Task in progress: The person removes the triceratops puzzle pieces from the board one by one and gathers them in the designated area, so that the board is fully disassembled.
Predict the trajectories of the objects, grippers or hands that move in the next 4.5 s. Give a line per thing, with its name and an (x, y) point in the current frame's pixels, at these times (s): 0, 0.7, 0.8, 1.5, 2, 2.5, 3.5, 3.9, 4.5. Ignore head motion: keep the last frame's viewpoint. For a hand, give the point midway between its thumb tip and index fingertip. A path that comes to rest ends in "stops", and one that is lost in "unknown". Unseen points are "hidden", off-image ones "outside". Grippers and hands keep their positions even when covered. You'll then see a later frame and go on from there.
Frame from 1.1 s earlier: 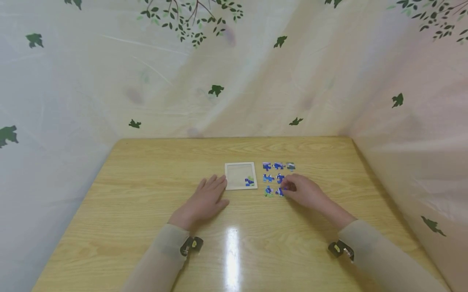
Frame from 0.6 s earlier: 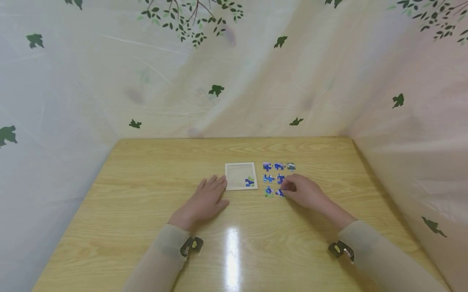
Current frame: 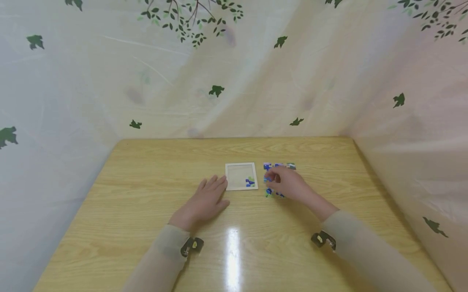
blue and green puzzle piece: (250, 182) (250, 182) (250, 182) (249, 183) (249, 183) (254, 180) (282, 178) (293, 184) (300, 193)
right hand: (267, 182) (251, 180) (250, 180) (250, 182) (250, 181) (256, 176) (284, 175) (295, 180) (300, 189)

